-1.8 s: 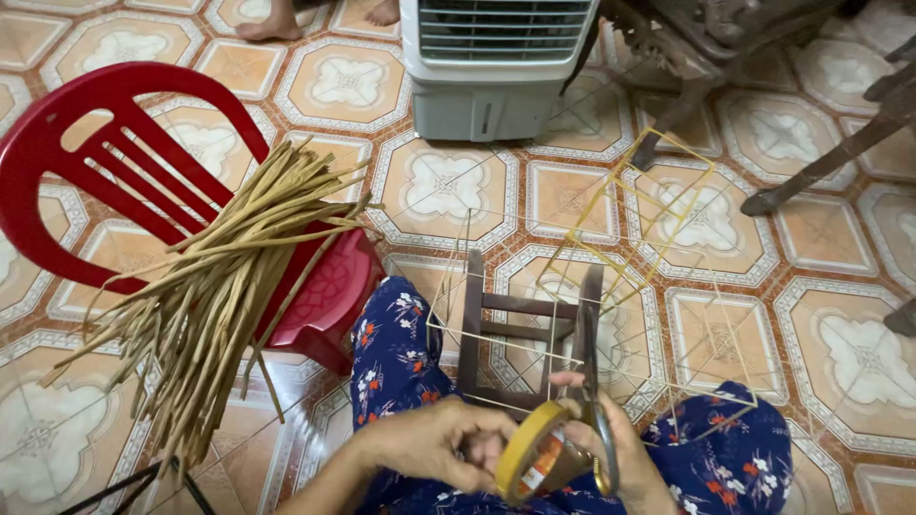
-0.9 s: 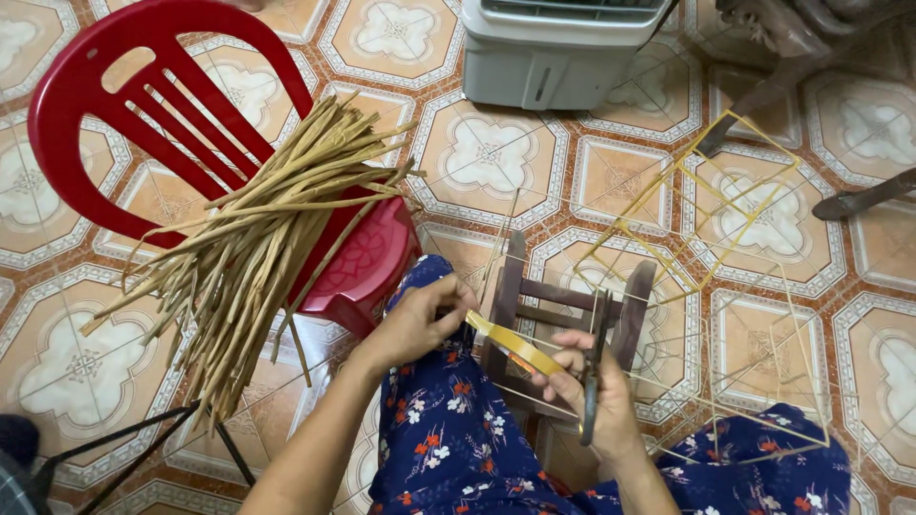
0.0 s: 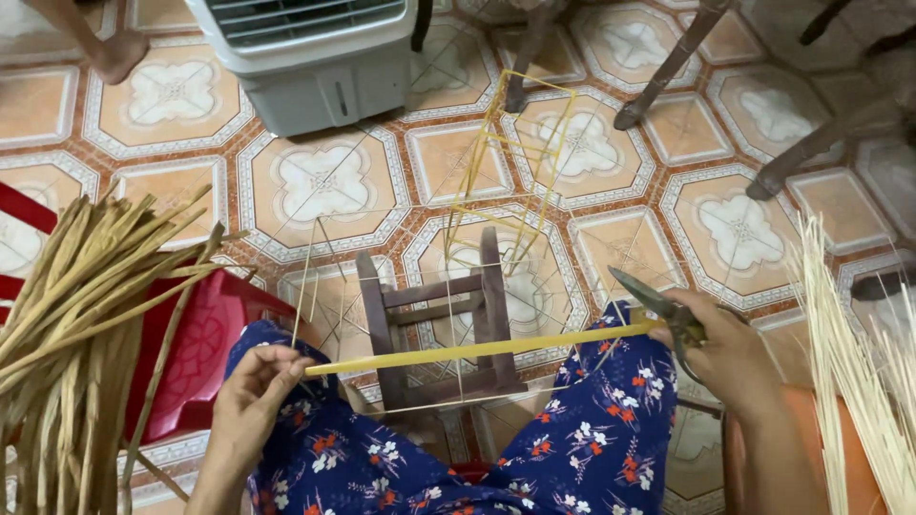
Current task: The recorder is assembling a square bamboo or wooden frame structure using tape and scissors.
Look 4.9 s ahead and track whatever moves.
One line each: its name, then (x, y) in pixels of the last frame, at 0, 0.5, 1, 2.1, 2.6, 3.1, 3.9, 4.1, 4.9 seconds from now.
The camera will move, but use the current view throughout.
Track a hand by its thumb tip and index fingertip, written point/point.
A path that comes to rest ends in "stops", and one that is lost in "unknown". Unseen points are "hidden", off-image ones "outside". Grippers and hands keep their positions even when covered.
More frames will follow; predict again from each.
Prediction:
yellow tape roll: (658, 323) (646, 317) (635, 307) hidden (586, 404) (726, 483) (706, 453) (691, 441) (670, 404)
large dark metal scissors: (670, 315) (661, 306) (656, 303) hidden (721, 353) outside (780, 474) (771, 467) (711, 403)
pale rectangular box frame: (465, 322) (465, 322) (469, 317) (472, 401) (446, 442) (509, 473) (527, 462) (535, 468) (487, 423)
left hand: (299, 368)/(296, 358) (368, 367)/(379, 345) (524, 350)/(543, 324) (564, 478)/(526, 446) (427, 484)/(432, 467) (416, 501)/(407, 490) (413, 479)/(417, 469) (472, 488)/(490, 468) (665, 478)/(666, 459)
right hand: (655, 337)/(673, 293) (641, 328)/(662, 289) (636, 324)/(655, 288) unknown

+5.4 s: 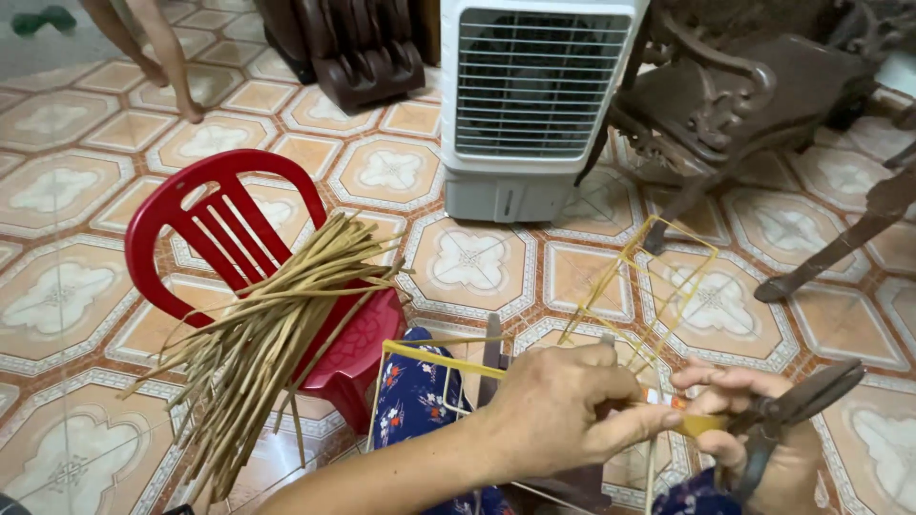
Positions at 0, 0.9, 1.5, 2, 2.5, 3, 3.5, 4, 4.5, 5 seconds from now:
yellow tape roll: (687, 416) (533, 393) (516, 365) (531, 384) outside outside outside outside outside (758, 508)
large dark metal scissors: (773, 418) (572, 350) (560, 346) (611, 364) outside outside outside outside outside outside
pale rectangular box frame: (522, 422) (579, 378) (570, 395) (563, 397) (596, 433) (602, 415) (586, 414) (597, 428) (608, 413) (600, 420)
left hand: (669, 427)/(634, 411) (478, 371)/(478, 367) (477, 331)/(478, 337) (468, 355)/(473, 346) (469, 359)/(466, 361) (458, 339)/(462, 352) (453, 356)/(451, 358) (447, 364)/(448, 367) (496, 362)/(505, 352) (639, 412)/(622, 410)
right hand: (705, 445)/(720, 384) (540, 383)/(551, 349) (527, 370)/(540, 345) (569, 403)/(568, 364) outside unknown

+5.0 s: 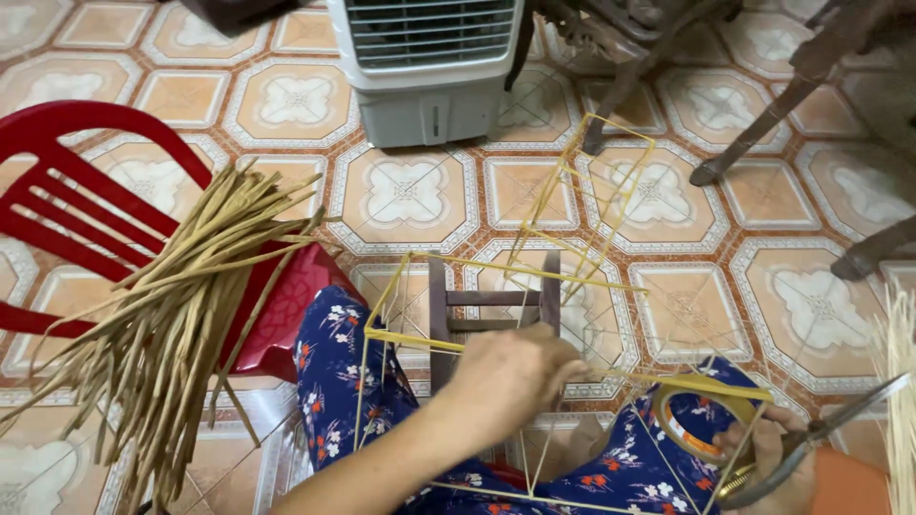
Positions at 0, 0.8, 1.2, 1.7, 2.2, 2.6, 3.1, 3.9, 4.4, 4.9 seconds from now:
yellow tape roll: (701, 418) (728, 431) (747, 440) (622, 493) outside outside outside outside (681, 453) (618, 326)
large dark metal scissors: (804, 441) (798, 459) (851, 459) (744, 447) outside outside outside outside (774, 512) (660, 337)
pale rectangular box frame: (544, 386) (527, 369) (540, 368) (543, 433) (552, 455) (591, 445) (598, 446) (569, 443) (548, 434) (524, 415)
left hand: (584, 373)/(566, 370) (769, 443)/(760, 425) (772, 460)/(724, 439) (570, 453)/(560, 446) (496, 435)/(498, 427) (487, 428)/(478, 426) (478, 408)/(478, 400) outside/(711, 513) outside/(696, 471) (572, 305)/(573, 323)
right hand: (765, 423)/(759, 421) (764, 440)/(776, 423) (775, 453)/(803, 421) (687, 505)/(680, 429) outside/(750, 499) outside outside outside (708, 505)/(693, 492) (616, 376)/(638, 308)

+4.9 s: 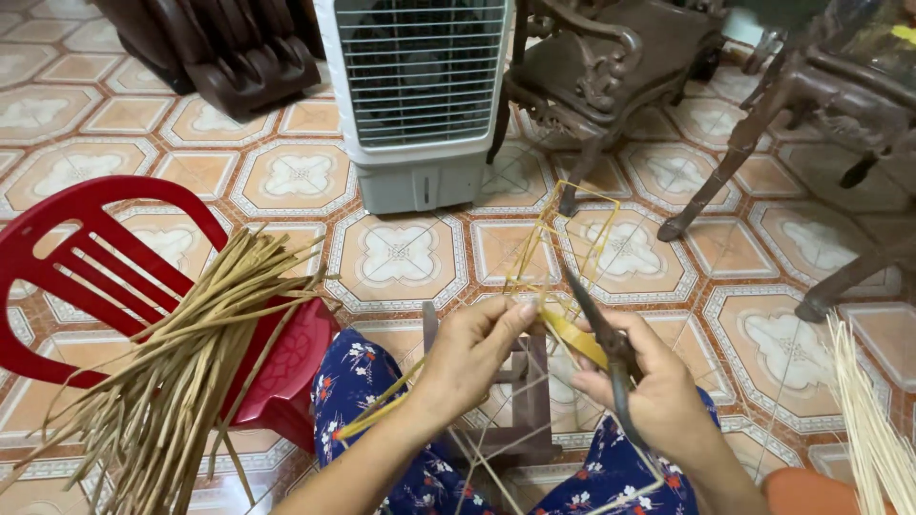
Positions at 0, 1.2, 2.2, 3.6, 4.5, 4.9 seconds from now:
yellow tape roll: (575, 338) (667, 401) (637, 432) (480, 393) (499, 351) (749, 404)
large dark metal scissors: (610, 343) (735, 390) (711, 476) (495, 366) (555, 307) (780, 386)
pale rectangular box frame: (501, 415) (540, 386) (568, 391) (533, 403) (495, 379) (521, 383)
left hand: (533, 317)/(537, 335) (506, 382)/(498, 388) (582, 423)/(596, 407) (420, 381)/(438, 401) (428, 363)/(423, 353) (433, 368)/(433, 355)
right hand: (578, 380)/(590, 322) (698, 431)/(686, 358) (661, 471)/(669, 445) (479, 394)/(490, 352) (536, 338)/(533, 302) (735, 409)/(739, 366)

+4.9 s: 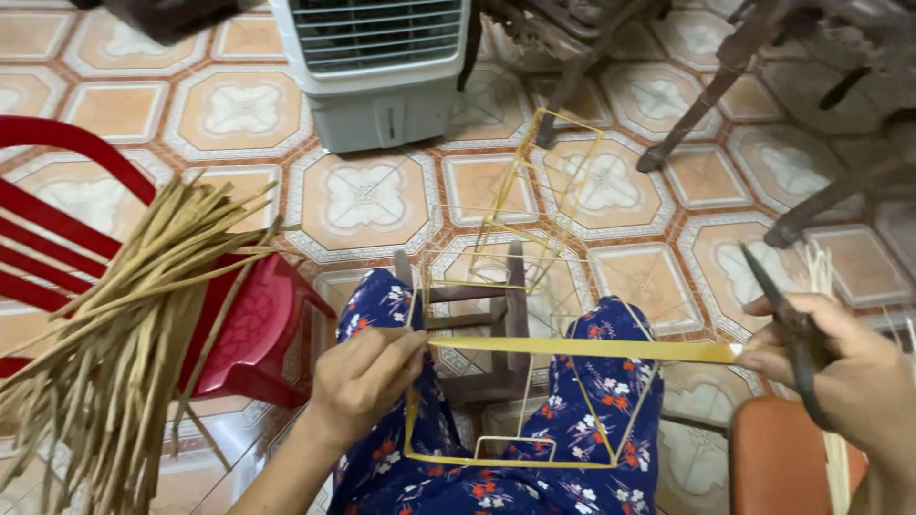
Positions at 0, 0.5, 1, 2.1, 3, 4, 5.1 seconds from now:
yellow tape roll: (759, 352) (717, 363) (685, 358) (589, 324) (416, 326) (720, 381) (705, 366)
large dark metal scissors: (794, 332) (753, 348) (750, 352) (674, 328) (449, 304) (737, 378) (710, 347)
pale rectangular box frame: (522, 358) (535, 350) (541, 355) (498, 362) (477, 338) (508, 347) (515, 340)
left hand: (420, 347)/(419, 334) (423, 352)/(425, 337) (436, 346)/(429, 335) (604, 393)/(591, 378) (369, 320)/(376, 312) (370, 339)/(372, 336) (384, 336)/(407, 316)
right hand: (743, 357)/(749, 312) (714, 370)/(728, 331) (704, 368)/(722, 330) (635, 352)/(638, 308) (424, 342)/(435, 306) (708, 400)/(745, 362) (694, 362)/(708, 339)

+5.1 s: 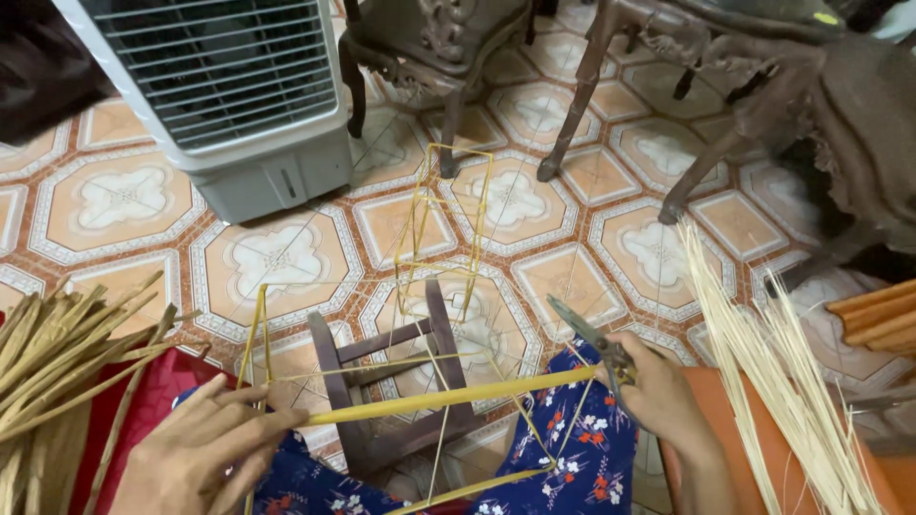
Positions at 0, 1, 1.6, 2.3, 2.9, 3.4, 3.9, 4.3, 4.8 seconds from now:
yellow tape roll: (607, 372) (608, 372) (603, 395) (500, 459) (482, 475) (658, 402) (603, 370) (556, 391) (584, 397)
large dark metal scissors: (607, 352) (607, 354) (642, 374) (558, 434) (586, 431) (744, 393) (653, 349) (628, 383) (623, 385)
pale rectangular box frame: (415, 401) (402, 399) (380, 426) (393, 422) (427, 473) (436, 459) (435, 444) (437, 445) (444, 439)
left hand: (269, 437)/(290, 408) (481, 401)/(491, 371) (562, 419)/(554, 411) outside/(404, 491) (367, 495)/(363, 480) outside (321, 502)/(316, 503) (383, 479)/(394, 449) (561, 413)/(553, 402)
right hand: (596, 371)/(605, 345) (589, 376)/(597, 349) (609, 409)/(606, 360) (562, 447)/(536, 431) (546, 497)/(532, 435) (706, 419)/(703, 367) (618, 375)/(620, 335) (592, 400)/(593, 373) (590, 395)/(593, 370)

